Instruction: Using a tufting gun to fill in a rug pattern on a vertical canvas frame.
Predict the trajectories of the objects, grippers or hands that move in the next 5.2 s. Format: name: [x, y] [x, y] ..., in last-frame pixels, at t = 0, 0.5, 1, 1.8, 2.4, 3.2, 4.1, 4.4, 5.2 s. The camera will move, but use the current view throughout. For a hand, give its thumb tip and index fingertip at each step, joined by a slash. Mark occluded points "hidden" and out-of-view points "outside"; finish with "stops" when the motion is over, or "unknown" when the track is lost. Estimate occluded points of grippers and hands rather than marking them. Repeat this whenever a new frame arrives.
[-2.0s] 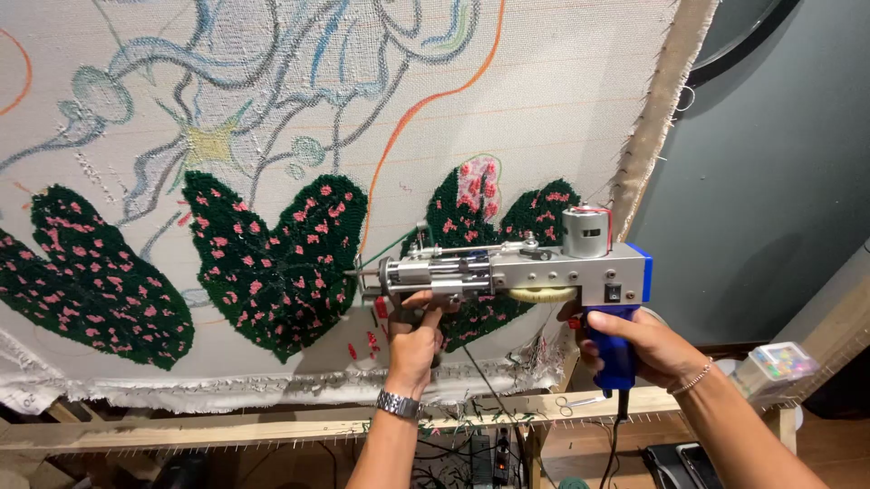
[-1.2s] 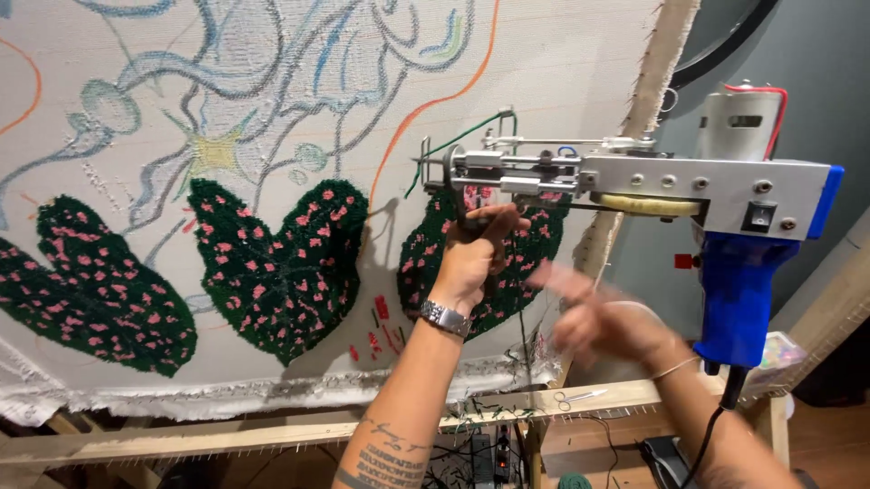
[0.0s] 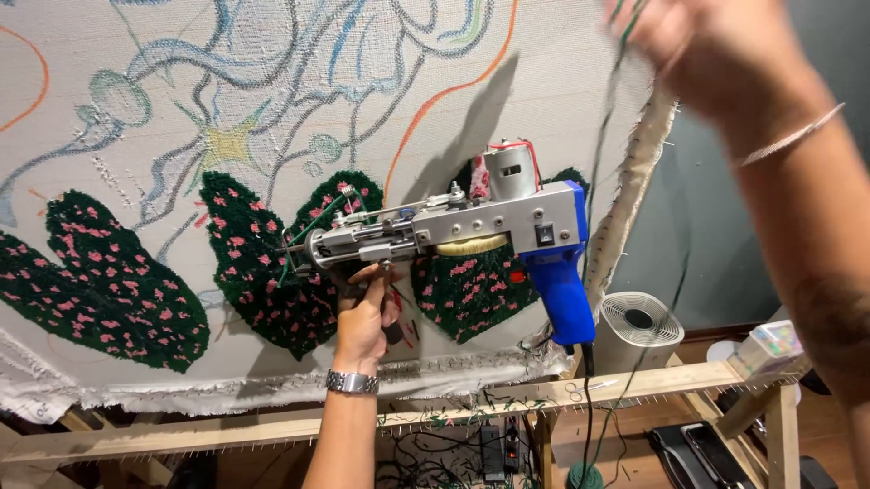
silver and blue tufting gun: [473, 224] [474, 222] [547, 250] [616, 269] [623, 257] [611, 254] [534, 266] [580, 260] [589, 250]
left hand: [380, 274]/[383, 270] [380, 274]/[387, 268] [446, 288]/[452, 279] [507, 294]/[510, 288] [516, 260]/[514, 275] [510, 257]/[507, 272] [466, 247]/[462, 259] [477, 247]/[462, 265] [486, 243]/[475, 263]
right hand: [647, 3]/[642, 19] [592, 298]/[530, 278] [584, 289]/[567, 301] [650, 315]/[635, 323] [648, 306]/[646, 309] [633, 302]/[633, 305] [579, 339]/[588, 311] [586, 325]/[587, 321] [602, 308]/[605, 315]

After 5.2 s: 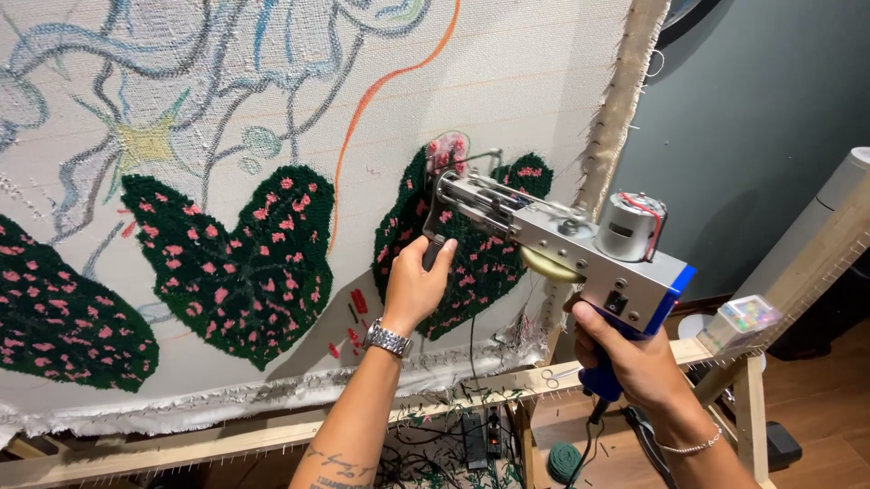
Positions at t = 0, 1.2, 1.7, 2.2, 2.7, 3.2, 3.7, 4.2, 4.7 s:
silver and blue tufting gun: [564, 244] [573, 233] [570, 233] [574, 229] [580, 233] [601, 237] [636, 237] [657, 235] [672, 237]
left hand: [452, 242]/[441, 264] [457, 224]/[447, 244] [456, 228]/[447, 246] [456, 224]/[449, 242] [458, 222]/[452, 239] [473, 232]/[468, 245] [515, 250]/[531, 249] [514, 249]/[528, 248] [507, 249]/[524, 249]
right hand: [581, 310]/[584, 317] [592, 298]/[594, 301] [588, 300]/[592, 303] [589, 296]/[591, 298] [594, 299]/[596, 300] [624, 299]/[615, 292] [672, 311]/[656, 298] [691, 308]/[648, 285] [700, 313]/[651, 283]

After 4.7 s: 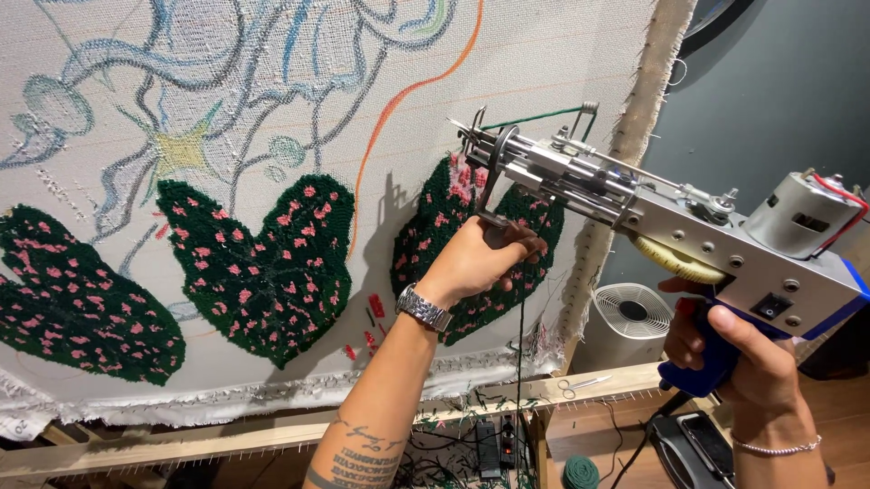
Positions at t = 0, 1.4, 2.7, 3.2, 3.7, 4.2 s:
silver and blue tufting gun: [691, 239] [643, 256] [647, 265] [622, 259] [619, 259] [598, 256]
left hand: [524, 248]/[540, 248] [521, 279]/[532, 281] [442, 203]/[437, 203] [514, 266]/[519, 249] [521, 279]/[527, 277] [520, 266]/[518, 266]
right hand: [718, 315]/[668, 285] [689, 319]/[658, 308] [689, 335]/[670, 331] [667, 325]/[652, 327] [658, 319]/[635, 313] [621, 315]/[607, 307]

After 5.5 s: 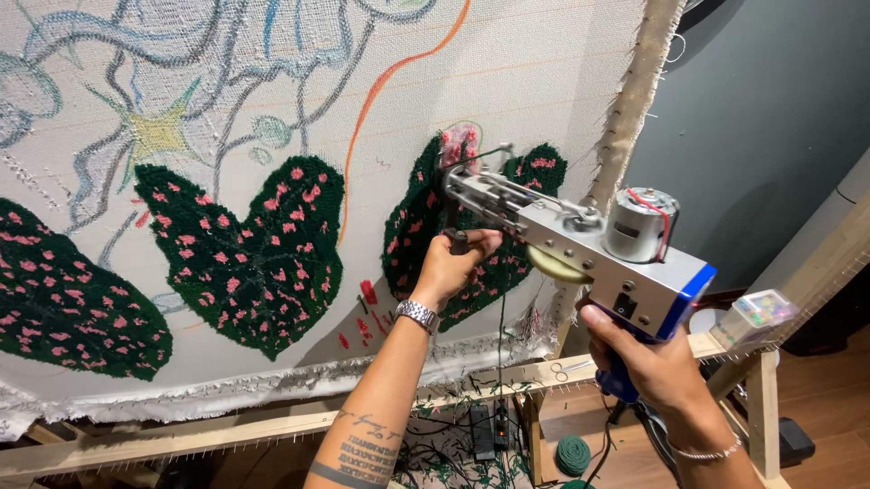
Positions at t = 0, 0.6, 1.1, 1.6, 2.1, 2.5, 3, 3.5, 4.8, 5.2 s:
silver and blue tufting gun: [571, 250] [595, 250] [631, 250] [667, 242] [648, 250] [622, 256] [626, 260] [633, 261] [620, 245] [616, 242]
left hand: [492, 244]/[498, 235] [494, 249]/[505, 232] [523, 255]/[536, 252] [449, 186]/[433, 200] [469, 229]/[464, 217] [502, 271]/[519, 253] [518, 256]/[529, 259] [521, 260]/[536, 260] [524, 262]/[509, 273] [522, 265]/[517, 272]
right hand: [589, 316]/[594, 322] [623, 321]/[627, 314] [669, 325]/[662, 311] [706, 325]/[672, 302] [692, 329]/[667, 302] [664, 327]/[638, 324] [672, 329]/[645, 323] [684, 330]/[649, 311] [659, 308]/[637, 301] [655, 305]/[641, 306]

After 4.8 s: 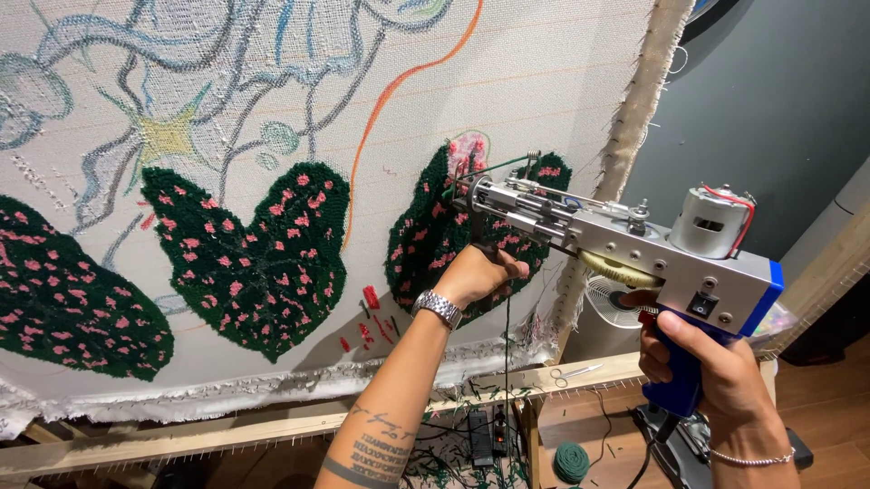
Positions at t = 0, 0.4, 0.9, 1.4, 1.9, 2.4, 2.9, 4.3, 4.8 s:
silver and blue tufting gun: [625, 253] [621, 250] [598, 253] [575, 254] [607, 263] [597, 253] [575, 252] [598, 239] [602, 241]
left hand: [528, 268]/[514, 279] [527, 271]/[522, 278] [522, 261]/[522, 259] [504, 253]/[504, 254] [528, 266]/[524, 263] [521, 255]/[518, 252] [499, 248]/[506, 239] [498, 237]/[511, 226] [503, 235]/[516, 222]
right hand: [665, 315]/[642, 308] [661, 313]/[646, 314] [630, 315]/[611, 304] [595, 323]/[603, 325] [637, 332]/[635, 326] [625, 315]/[629, 316] [600, 320]/[615, 318] [619, 303]/[625, 303] [620, 304]/[624, 304]

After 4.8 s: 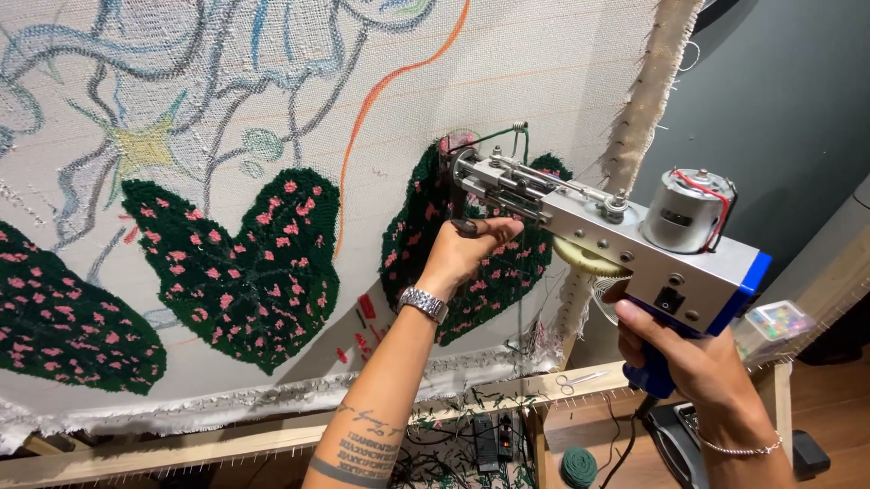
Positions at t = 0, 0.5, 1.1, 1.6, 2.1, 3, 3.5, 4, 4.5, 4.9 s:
silver and blue tufting gun: [602, 240] [597, 239] [608, 234] [636, 240] [683, 252] [639, 250] [633, 254] [619, 249] [608, 257] [610, 258]
left hand: [500, 235]/[514, 222] [506, 229]/[511, 220] [510, 227]/[516, 218] [515, 237]/[532, 222] [543, 249]/[561, 243] [541, 258]/[509, 261] [527, 261]/[538, 267] [514, 267]/[521, 271] [529, 266]/[520, 274] [529, 265]/[525, 270]
right hand: [621, 309]/[626, 307] [619, 308]/[627, 314] [628, 299]/[629, 293] [668, 315]/[673, 305] [728, 336]/[719, 319] [681, 325]/[661, 312] [674, 327]/[654, 314] [657, 320]/[645, 314] [641, 328]/[639, 325] [642, 329]/[640, 323]

